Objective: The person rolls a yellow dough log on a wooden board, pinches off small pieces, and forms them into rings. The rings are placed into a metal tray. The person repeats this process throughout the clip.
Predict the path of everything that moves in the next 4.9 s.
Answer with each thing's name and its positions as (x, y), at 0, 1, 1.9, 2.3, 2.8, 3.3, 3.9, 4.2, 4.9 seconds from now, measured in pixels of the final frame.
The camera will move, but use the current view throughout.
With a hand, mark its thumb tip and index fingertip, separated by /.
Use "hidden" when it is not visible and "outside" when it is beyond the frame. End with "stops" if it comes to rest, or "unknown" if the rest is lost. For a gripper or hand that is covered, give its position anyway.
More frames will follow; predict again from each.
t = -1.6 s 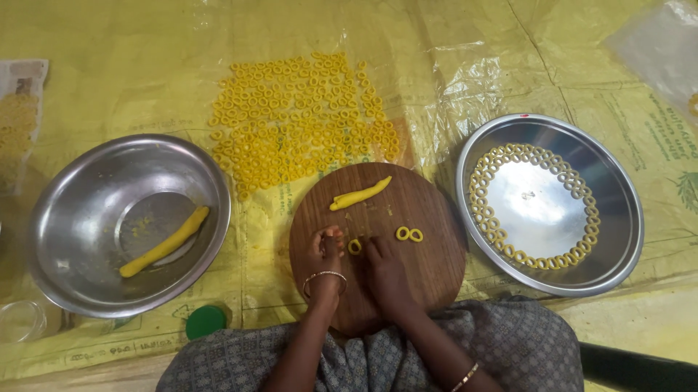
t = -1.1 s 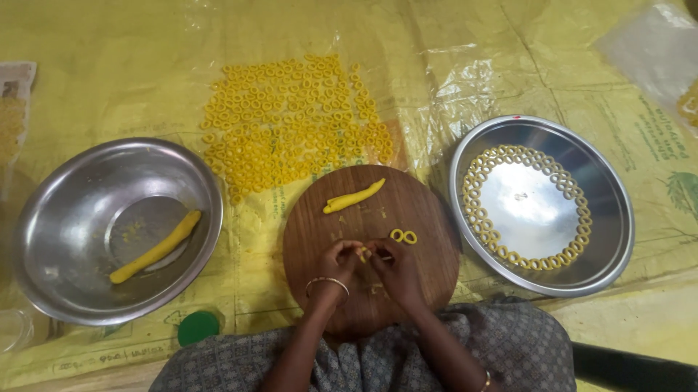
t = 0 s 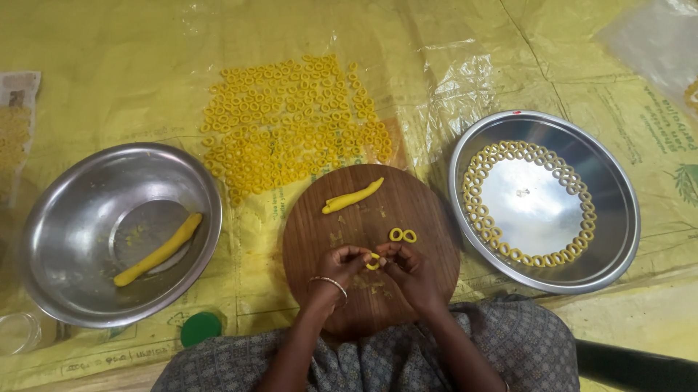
yellow dough ring: (372, 261) (370, 262) (372, 263) (371, 251) (371, 256) (372, 251) (375, 250) (368, 251) (364, 250)
left hand: (369, 255)/(369, 253) (364, 252)/(366, 245) (366, 258)/(366, 249) (362, 249)/(356, 236) (366, 253)/(363, 242) stops
right hand: (383, 262)/(380, 251) (382, 262)/(377, 251) (383, 263)/(379, 250) (386, 254)/(379, 248) (381, 253)/(375, 246) (382, 252)/(374, 247) (382, 250)/(378, 246) (377, 254)/(374, 244) (487, 256)/(498, 258)

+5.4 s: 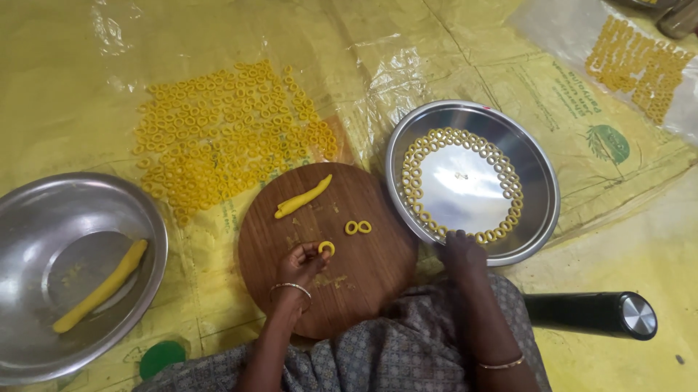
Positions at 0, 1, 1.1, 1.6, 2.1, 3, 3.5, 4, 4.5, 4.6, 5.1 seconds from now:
yellow dough ring: (326, 249) (333, 251) (334, 252) (425, 182) (421, 190) stops
yellow dough ring: (364, 228) (364, 228) (364, 228) (364, 228) (364, 228) (364, 228) (371, 231) (434, 195) (427, 199) stops
right hand: (433, 245)/(444, 239) (342, 252)/(338, 244) (338, 252)/(338, 245) (427, 180)/(429, 180) (424, 187)/(428, 187) (423, 184)/(422, 181) (375, 232)/(366, 221) (438, 192)/(436, 187) (429, 197)/(428, 193) (429, 197)/(428, 193) (435, 198)/(435, 194)

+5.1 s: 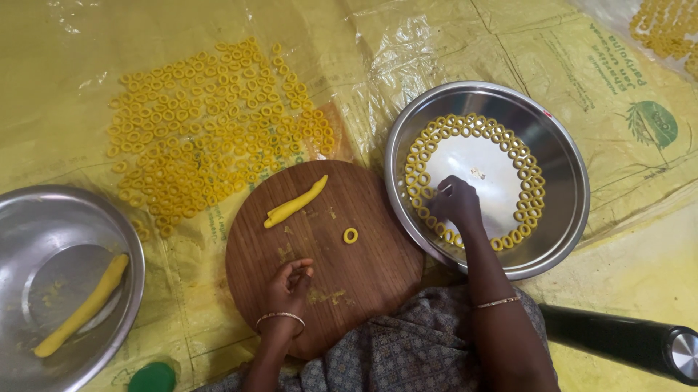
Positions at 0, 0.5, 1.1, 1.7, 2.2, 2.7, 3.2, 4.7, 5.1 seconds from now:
yellow dough log: (297, 204) (297, 204) (297, 204) (297, 204) (297, 204) (297, 204) (298, 200) (324, 248) (309, 220)
yellow dough ring: (350, 235) (350, 235) (350, 234) (437, 206) (434, 204) hidden hidden hidden hidden
left hand: (312, 270)/(312, 263) (312, 269)/(312, 262) (313, 267)/(314, 261) (312, 267)/(313, 261) (312, 268)/(314, 260) (313, 264)/(314, 257) (272, 246)/(266, 236) (259, 241)/(251, 225) (237, 245)/(229, 230)
right hand: (440, 192)/(440, 187) (436, 188)/(434, 182) (357, 230)/(356, 221) (441, 204)/(446, 202) (440, 204)/(442, 200) (421, 198)/(417, 191) (278, 227)/(264, 211) (315, 283)/(302, 252) (273, 221)/(260, 192)

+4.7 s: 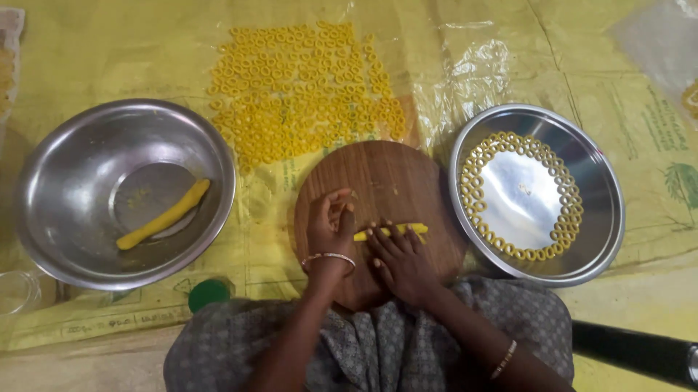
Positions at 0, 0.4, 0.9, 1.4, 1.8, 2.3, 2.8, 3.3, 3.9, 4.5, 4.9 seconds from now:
yellow dough log: (389, 231) (380, 203) (385, 228) (384, 210) (381, 205) (384, 211) (382, 208) (372, 190) (390, 230) (384, 188) (390, 242)
left hand: (350, 206)/(344, 191) (330, 205)/(321, 191) (326, 208)/(319, 198) (340, 207)/(332, 195) (338, 205)/(332, 194) (338, 205)/(333, 196) (338, 209)/(332, 199) (336, 209)/(331, 198) (334, 210)/(330, 198) stops
right hand: (376, 260)/(370, 229) (348, 196)/(343, 168) (355, 245)/(349, 215) (346, 219)/(346, 187) (405, 158)/(404, 152) (425, 214)/(416, 200) (399, 219)/(411, 192) (383, 182)/(383, 155) (398, 252)/(392, 229) (360, 170)/(363, 145) (378, 272)/(370, 243)

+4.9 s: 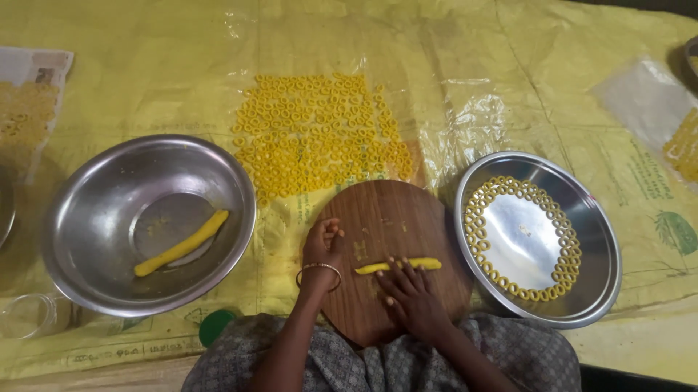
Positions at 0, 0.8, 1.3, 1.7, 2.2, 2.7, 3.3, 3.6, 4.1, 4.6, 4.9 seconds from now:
yellow dough log: (398, 266) (390, 232) (397, 251) (396, 246) (399, 258) (410, 257) (397, 215) (400, 240) (408, 249) (400, 217) (399, 257)
right hand: (386, 296)/(379, 267) (349, 238)/(350, 208) (349, 272)/(347, 244) (347, 269)/(345, 241) (360, 272)/(351, 258) (399, 266)/(397, 248) (366, 199)/(365, 174) (370, 253)/(369, 224) (370, 275)/(365, 248) (353, 207)/(362, 180) (359, 283)/(360, 252)

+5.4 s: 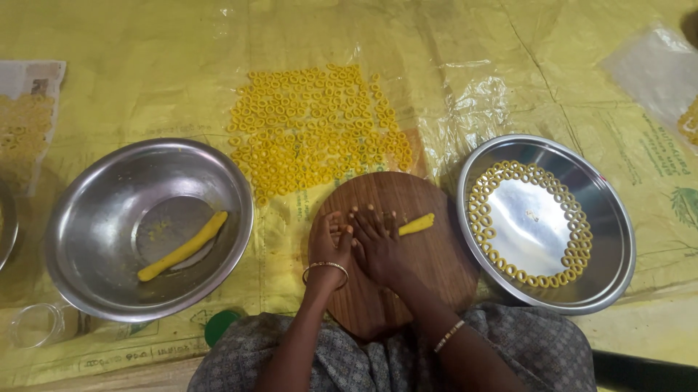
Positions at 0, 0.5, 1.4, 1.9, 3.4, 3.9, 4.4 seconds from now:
yellow dough log: (398, 231) (405, 259) (404, 246) (403, 247) (408, 256) stops
right hand: (355, 246)/(352, 221) (361, 291)/(359, 261) (357, 274)/(355, 249) (361, 273)/(359, 246) (373, 278)/(373, 251) stops

